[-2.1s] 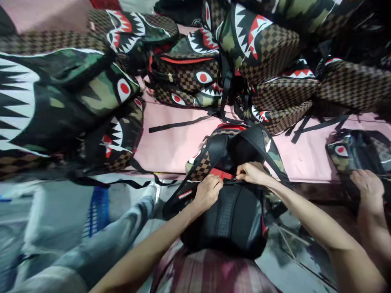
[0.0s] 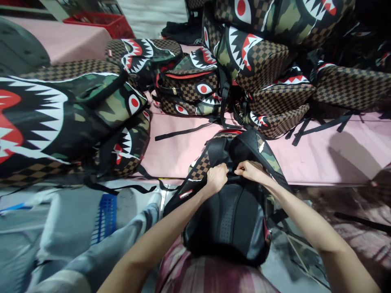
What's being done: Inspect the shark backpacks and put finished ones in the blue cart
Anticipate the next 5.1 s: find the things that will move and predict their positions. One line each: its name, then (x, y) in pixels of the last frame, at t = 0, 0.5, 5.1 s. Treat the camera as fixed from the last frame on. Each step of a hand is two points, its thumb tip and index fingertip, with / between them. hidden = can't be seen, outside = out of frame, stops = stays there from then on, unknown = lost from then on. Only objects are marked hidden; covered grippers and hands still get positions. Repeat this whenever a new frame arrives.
left hand: (225, 170)/(226, 172) (214, 173)/(220, 166) (183, 191)/(189, 194)
right hand: (236, 172)/(237, 173) (245, 165)/(244, 157) unknown

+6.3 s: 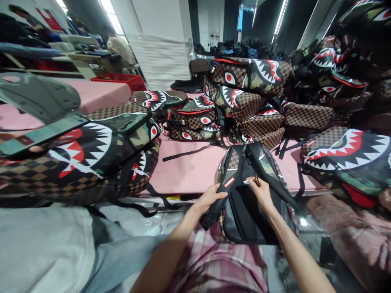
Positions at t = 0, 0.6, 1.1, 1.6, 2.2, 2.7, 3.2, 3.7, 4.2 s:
small white sticker: (247, 181) (238, 190) (236, 196) (238, 189) (240, 180) (246, 185) (234, 194) (233, 194) (242, 191)
black thread snips: (257, 180) (241, 194) (241, 199) (233, 198) (247, 182) (256, 186) (245, 192) (246, 192) (255, 193)
left hand: (230, 193)/(228, 188) (227, 201)/(229, 193) (227, 203)/(228, 196) (229, 202)/(229, 195) (228, 200)/(228, 195) (227, 197)/(224, 187) (226, 189)/(225, 187) (227, 188)/(224, 187) (223, 194)/(222, 189)
right hand: (250, 179)/(248, 180) (239, 197)/(235, 189) (238, 197)/(235, 197) (235, 196)/(229, 196) (242, 180)/(240, 181) (245, 186)/(244, 191) (235, 193)/(237, 198) (236, 194)/(237, 198) (241, 192)/(240, 195)

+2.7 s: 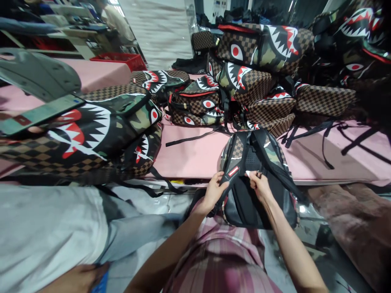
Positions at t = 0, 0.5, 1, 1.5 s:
small white sticker: (248, 173) (235, 181) (235, 181) (244, 179)
black thread snips: (258, 175) (248, 181) (248, 180) (257, 182)
left hand: (228, 184)/(225, 174) (228, 177)/(227, 175) (229, 176)/(226, 174) (224, 181)/(224, 176)
right hand: (247, 175)/(246, 180) (237, 181)/(239, 186) (237, 181)/(239, 186) (243, 181)/(241, 182)

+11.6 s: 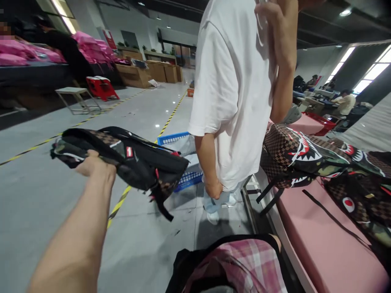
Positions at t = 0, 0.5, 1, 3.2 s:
checkered camo shark backpack: (122, 159) (185, 153) hidden hidden

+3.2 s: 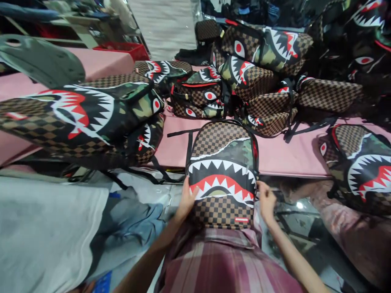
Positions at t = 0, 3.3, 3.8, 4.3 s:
checkered camo shark backpack: (222, 175) (226, 147) (226, 150) (222, 177)
left hand: (187, 184)/(183, 176) (215, 137)/(213, 125) (196, 156)/(200, 149) (186, 162)/(192, 163)

